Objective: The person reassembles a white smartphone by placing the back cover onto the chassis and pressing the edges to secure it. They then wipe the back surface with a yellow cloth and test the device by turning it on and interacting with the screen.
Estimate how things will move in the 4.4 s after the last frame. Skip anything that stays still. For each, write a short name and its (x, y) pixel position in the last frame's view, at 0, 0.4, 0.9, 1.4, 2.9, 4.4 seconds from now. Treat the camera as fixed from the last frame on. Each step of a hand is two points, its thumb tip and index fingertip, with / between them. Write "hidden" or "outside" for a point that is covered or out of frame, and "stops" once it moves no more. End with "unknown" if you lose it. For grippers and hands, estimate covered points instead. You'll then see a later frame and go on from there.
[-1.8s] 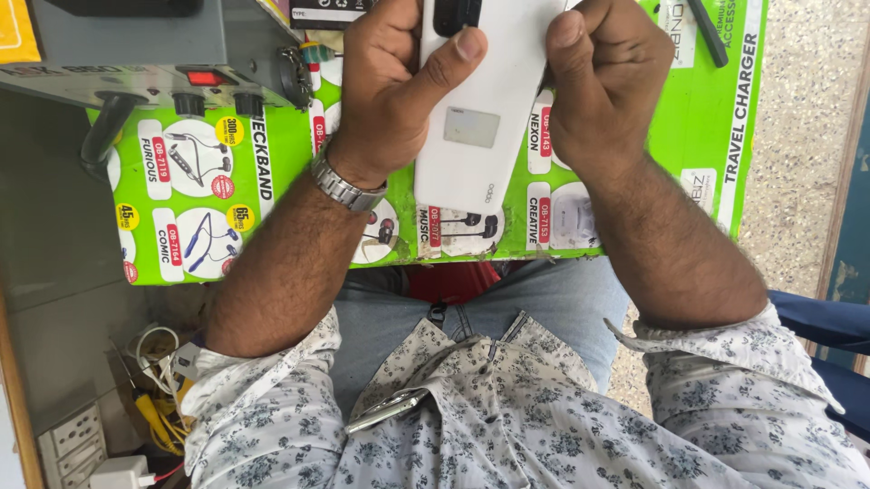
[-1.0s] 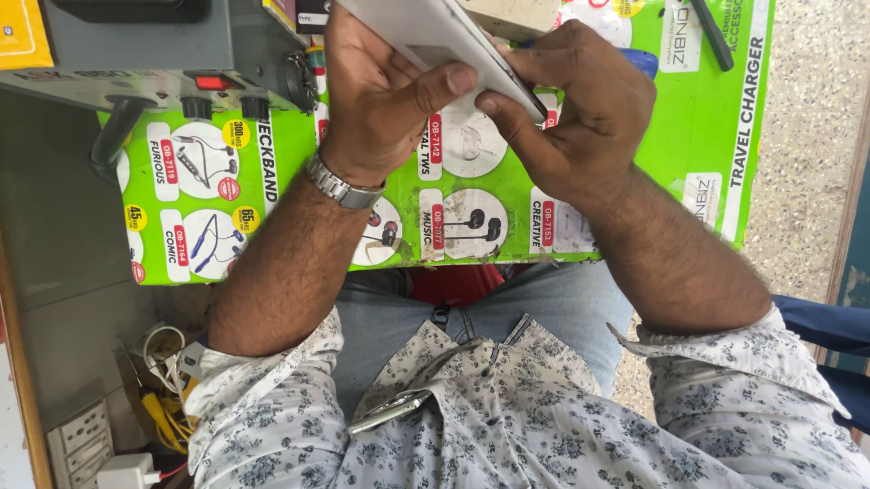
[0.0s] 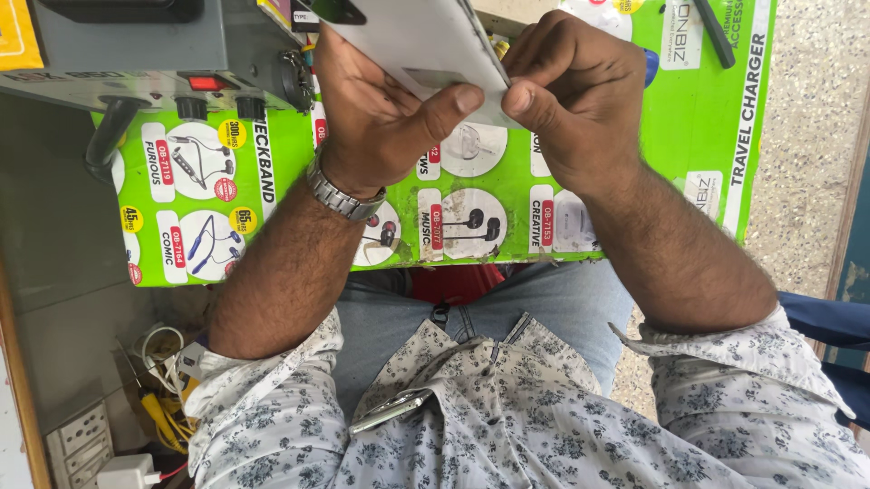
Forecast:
white smartphone: (421, 48) (461, 66) (514, 91) (433, 53) (521, 42) (493, 2)
left hand: (463, 97)/(415, 9) (491, 124)/(456, 33) (513, 125)/(484, 67) (445, 63)/outside (511, 103)/(483, 5) (390, 14)/outside
right hand: (511, 100)/(529, 102) (541, 106)/(536, 104) (613, 90)/(540, 100) (494, 95)/(488, 37) (657, 24)/outside (603, 24)/outside

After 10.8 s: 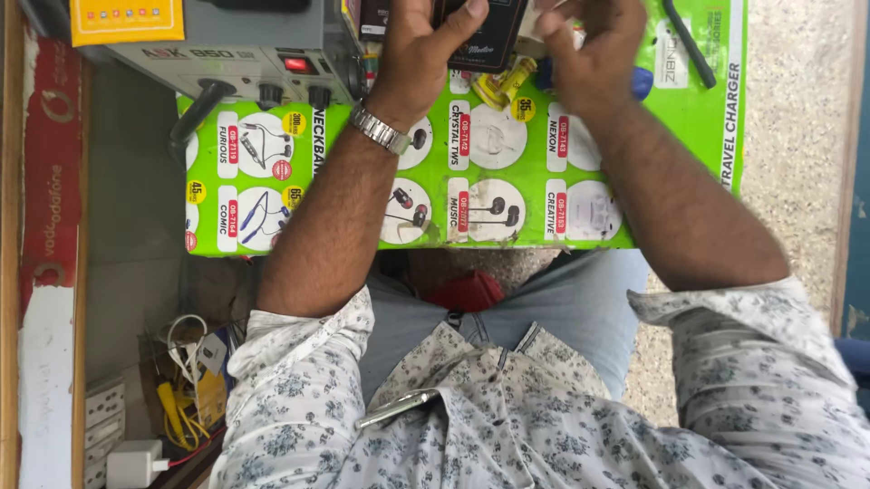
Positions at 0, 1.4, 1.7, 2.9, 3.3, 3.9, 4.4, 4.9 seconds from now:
white smartphone: (484, 27) (529, 34) (530, 34) (513, 42) (506, 41) (484, 29) (483, 18) (503, 35)
clear plastic card: hidden hidden hidden outside outside (501, 36) hidden hidden
left hand: (475, 10)/outside (488, 18)/(536, 41) (491, 23)/(536, 41) (479, 17)/(528, 34) (475, 11)/(521, 22) outside outside outside/(527, 5)

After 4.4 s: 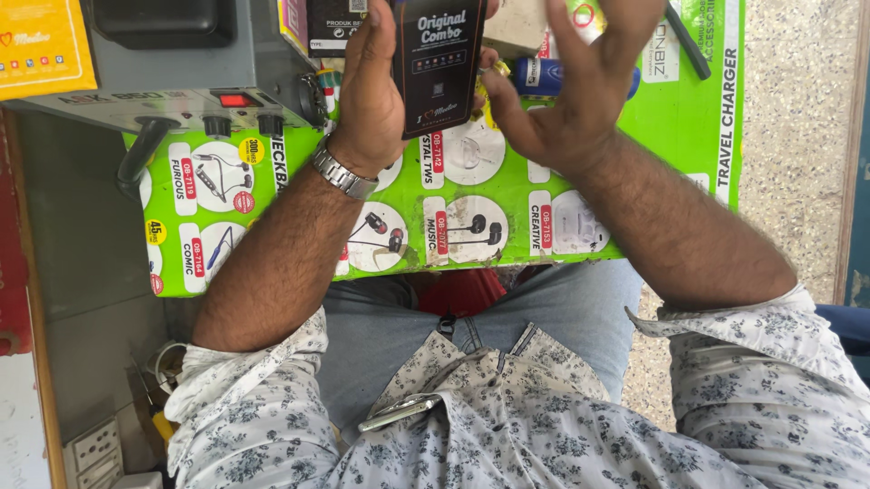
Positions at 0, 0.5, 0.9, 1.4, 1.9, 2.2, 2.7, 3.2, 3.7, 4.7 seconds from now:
white smartphone: (439, 48) (464, 63) (472, 67) (480, 77) (492, 78) (508, 65) (514, 54) (492, 38) (469, 68) (440, 67)
left hand: (365, 11)/(458, 1) (394, 30)/(489, 26) (406, 38)/(496, 41) (419, 50)/(501, 54) (434, 56)/(509, 66) (446, 86)/(510, 65) (476, 104)/(513, 35) (474, 84)/(486, 10) (407, 46)/(492, 30) (373, 42)/(464, 27)
right hand: (494, 75)/(531, 29) (488, 82)/outside unknown

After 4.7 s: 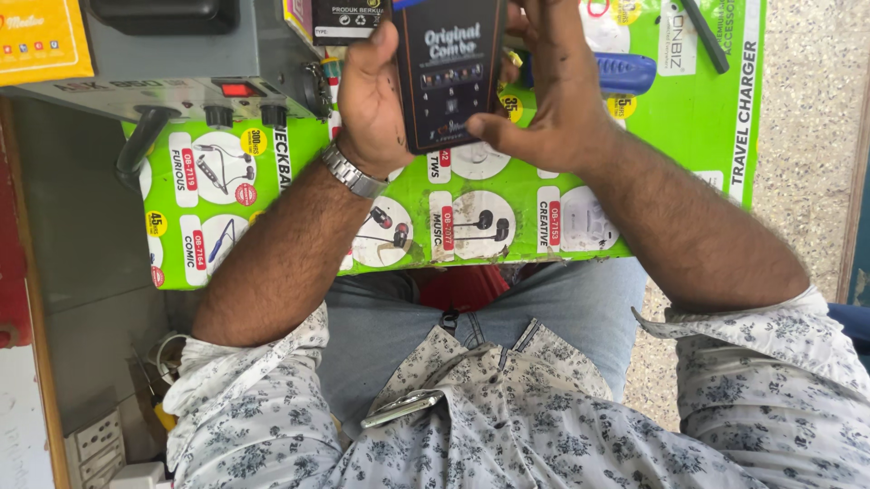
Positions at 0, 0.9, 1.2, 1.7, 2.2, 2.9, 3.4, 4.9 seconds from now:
white smartphone: (451, 57) (440, 53) (447, 48) (470, 34) (485, 44) (477, 27) (478, 36) (475, 37)
left hand: (383, 28)/(478, 15) (367, 15)/(456, 7) (386, 23)/outside (443, 50)/outside (457, 78)/outside (455, 80)/outside (457, 79)/outside (460, 57)/outside
right hand: (475, 117)/outside (454, 124)/outside (451, 114)/(461, 13) (485, 73)/outside (514, 35)/(484, 28) (511, 60)/(483, 23) (491, 76)/(483, 23) (484, 72)/(474, 38)

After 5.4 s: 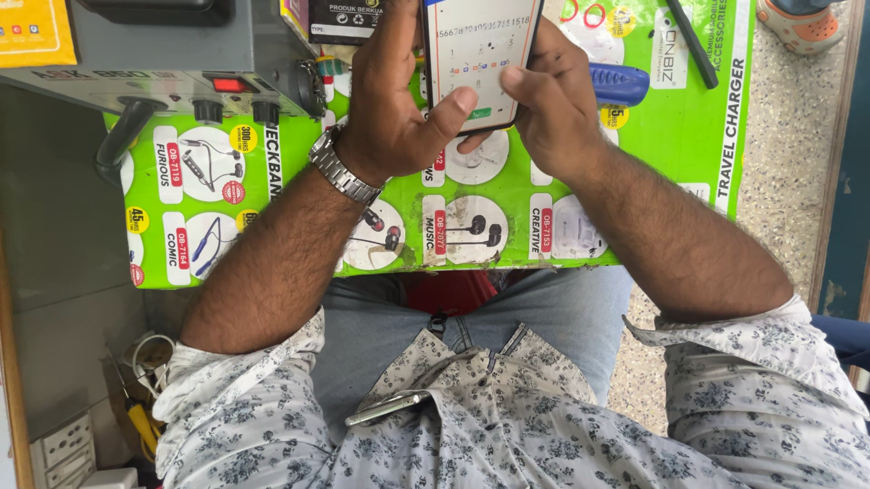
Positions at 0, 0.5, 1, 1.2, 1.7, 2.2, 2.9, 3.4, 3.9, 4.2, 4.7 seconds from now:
white smartphone: (480, 43) (478, 45) (477, 45) (477, 45) (473, 46) (467, 54) (464, 103) (476, 118) (508, 94) (514, 92) (495, 102)
left hand: (463, 84)/outside (467, 62)/outside (453, 86)/outside (455, 76)/outside (470, 69)/outside (461, 81)/(428, 4) (263, 364)/(251, 364) (290, 386)/(263, 363) (278, 380)/(262, 359) (303, 371)/(284, 364) (264, 349)/(269, 361)
right hand: (510, 72)/(481, 30) (475, 92)/(473, 31) (508, 73)/(478, 35) (494, 79)/(478, 30) (489, 85)/(477, 30) (470, 89)/(469, 38) (478, 81)/(472, 74) (505, 84)/(476, 89) (576, 26)/(497, 70) (573, 23)/(497, 70) (577, 37)/(480, 73)

